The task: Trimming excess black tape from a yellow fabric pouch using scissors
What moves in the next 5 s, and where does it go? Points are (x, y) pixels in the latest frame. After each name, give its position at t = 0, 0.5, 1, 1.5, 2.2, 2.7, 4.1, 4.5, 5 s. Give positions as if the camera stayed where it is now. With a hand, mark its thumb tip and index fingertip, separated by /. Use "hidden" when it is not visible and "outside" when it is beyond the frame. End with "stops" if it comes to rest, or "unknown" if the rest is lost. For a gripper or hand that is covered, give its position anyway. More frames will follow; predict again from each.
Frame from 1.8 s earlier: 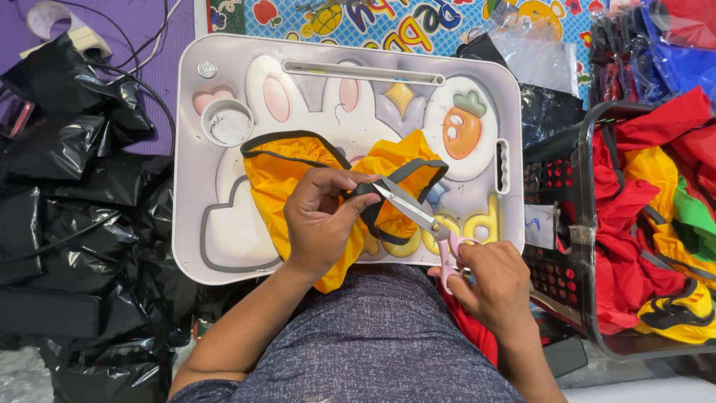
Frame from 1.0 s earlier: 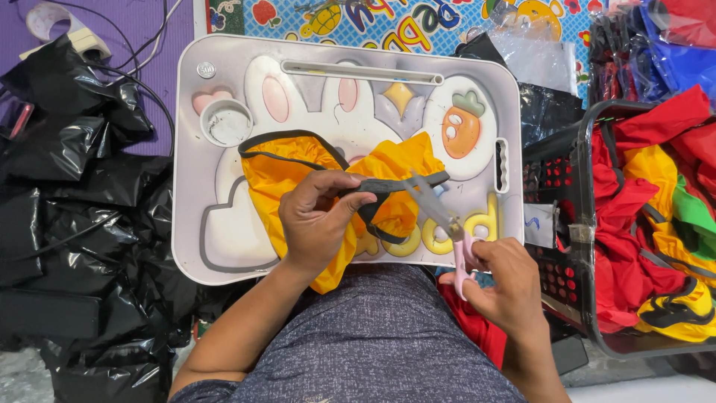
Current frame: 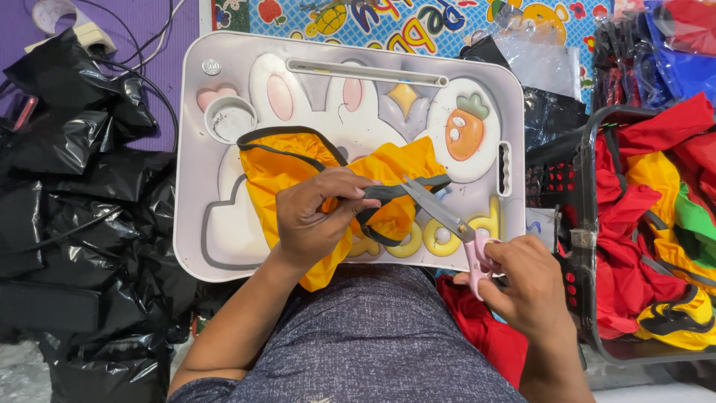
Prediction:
yellow fabric pouch with black trim: (339, 190) (334, 188) (331, 187) (331, 188) (336, 193) (345, 199) (354, 209) stops
pink-handled scissors: (461, 228) (445, 232) (450, 230) (444, 231) (490, 186) (474, 181) stops
left hand: (375, 202)/(359, 196) (367, 200)/(367, 204) (357, 206)/(365, 206) (362, 205)/(364, 205) (350, 167)/(360, 172) (372, 161)/(380, 164) (374, 199)/(392, 190) (394, 210)/(399, 204) (377, 206)/(391, 213)
right hand: (460, 273)/(490, 269) (460, 271)/(475, 265) (474, 267)/(480, 265) (466, 273)/(476, 265) (488, 235)/(503, 225) (477, 228)/(486, 218) (489, 171)/(480, 187) (488, 177)/(479, 193) (486, 167)/(475, 183)

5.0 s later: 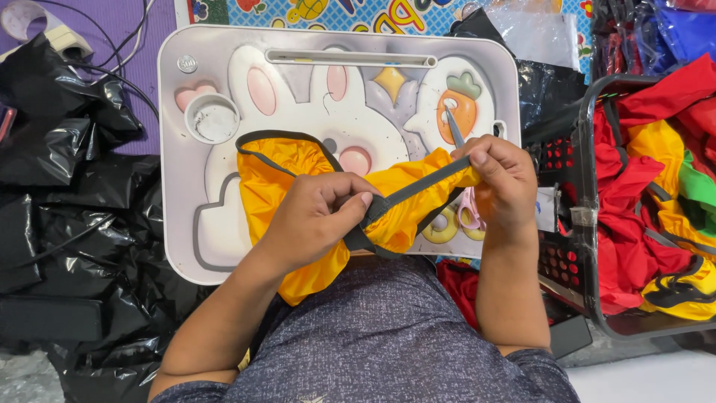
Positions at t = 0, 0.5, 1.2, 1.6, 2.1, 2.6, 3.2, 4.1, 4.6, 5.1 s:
pink-handled scissors: (462, 157) (462, 157) (462, 157) (462, 157) (462, 157) (474, 167) (489, 177) (431, 199) (420, 209) (421, 209)
left hand: (365, 200)/(380, 205) (386, 199)/(399, 190) (395, 191)/(398, 185) (396, 195)/(402, 181) (381, 187)/(383, 174) (382, 177)/(378, 165) (398, 174)/(394, 164) (371, 161)/(366, 150) (368, 163)/(361, 152) (370, 165)/(361, 154)
right hand: (478, 150)/(468, 167) (402, 206)/(402, 190) (410, 190)/(405, 181) (414, 184)/(411, 183) (482, 188)/(500, 182) (466, 210)/(480, 205) (410, 246)/(441, 215) (424, 240)/(444, 225) (416, 248)/(440, 241) (415, 243)/(442, 238)

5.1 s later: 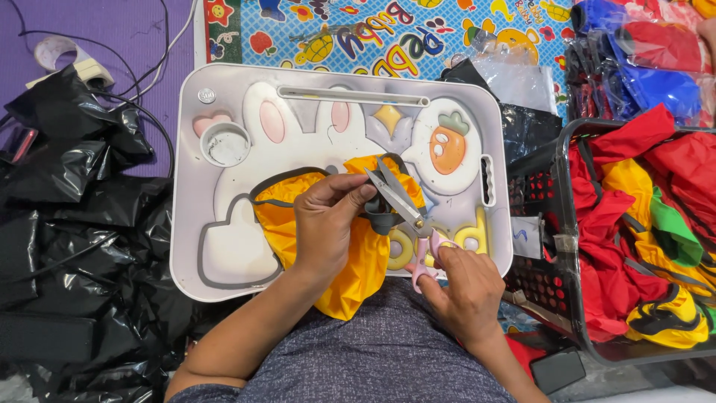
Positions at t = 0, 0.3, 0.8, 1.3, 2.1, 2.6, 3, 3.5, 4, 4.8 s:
yellow fabric pouch with black trim: (341, 229) (341, 228) (334, 226) (336, 229) (335, 230) (337, 230) (336, 230) (332, 229) (322, 222) (315, 218)
left hand: (372, 189)/(365, 179) (373, 190)/(366, 180) (368, 188)/(361, 178) (367, 190)/(360, 178) (364, 186)/(358, 175) (364, 186)/(359, 175) (362, 185)/(357, 175) (364, 189)/(358, 177) (367, 195)/(366, 191) (360, 191)/(367, 197)
right hand: (411, 263)/(437, 258) (413, 263)/(437, 256) (416, 271)/(445, 267) (404, 266)/(433, 262) (409, 267)/(440, 265) (405, 263)/(430, 261) (405, 262)/(432, 274) (416, 262)/(436, 265) (420, 270)/(445, 263) (451, 276)/(458, 269)

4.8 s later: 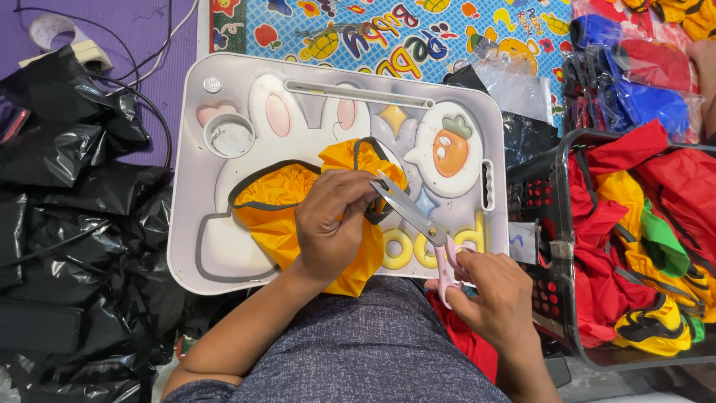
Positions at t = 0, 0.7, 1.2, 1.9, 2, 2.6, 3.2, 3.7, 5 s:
yellow fabric pouch with black trim: (322, 213) (324, 215) (323, 217) (313, 204) (335, 207) (362, 193) (356, 195) (368, 183) (402, 188)
pink-handled scissors: (432, 231) (478, 209) (464, 195) (514, 171) stops
left hand: (369, 188)/(376, 193) (366, 187)/(370, 185) (350, 177)/(341, 177) (380, 218)/(395, 215) (357, 198)/(363, 199) (298, 182)/(294, 207) (341, 164)/(352, 162) (264, 154)/(268, 150) (325, 203)/(323, 139)
right hand: (451, 276)/(458, 270) (455, 257)/(480, 246) (456, 238)/(468, 234) (385, 223)/(387, 196) (417, 190)/(409, 176) (505, 181)/(493, 166) (471, 164)/(485, 149) (492, 170)/(492, 166) (463, 184)/(452, 208)

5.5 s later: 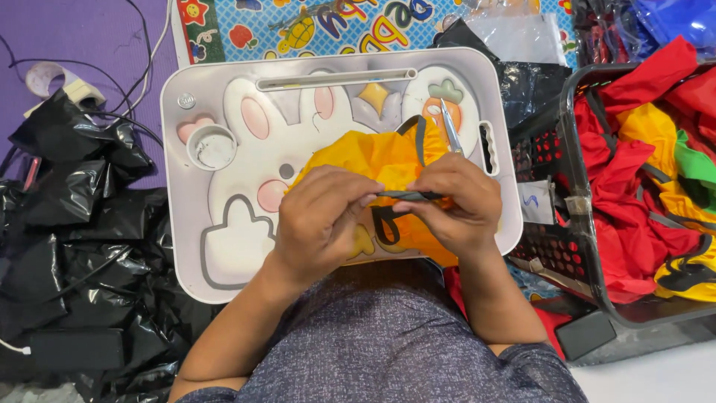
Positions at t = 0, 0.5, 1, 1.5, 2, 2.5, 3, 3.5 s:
yellow fabric pouch with black trim: (389, 179) (401, 193) (396, 190) (399, 187) (390, 203) (397, 206) (394, 210) (391, 210)
left hand: (373, 193)/(382, 192) (379, 190)/(382, 190) (381, 189)/(387, 180) (381, 190)/(393, 200) (347, 190)/(348, 184) (384, 213)/(381, 198) (378, 200)/(375, 192) (375, 197)/(377, 194)
right hand: (395, 196)/(408, 188) (420, 174)/(420, 193) (416, 178)/(411, 172) (423, 188)/(418, 203) (442, 169)/(435, 196) (412, 176)/(409, 192) (403, 187)/(397, 183) (397, 198)/(394, 205)

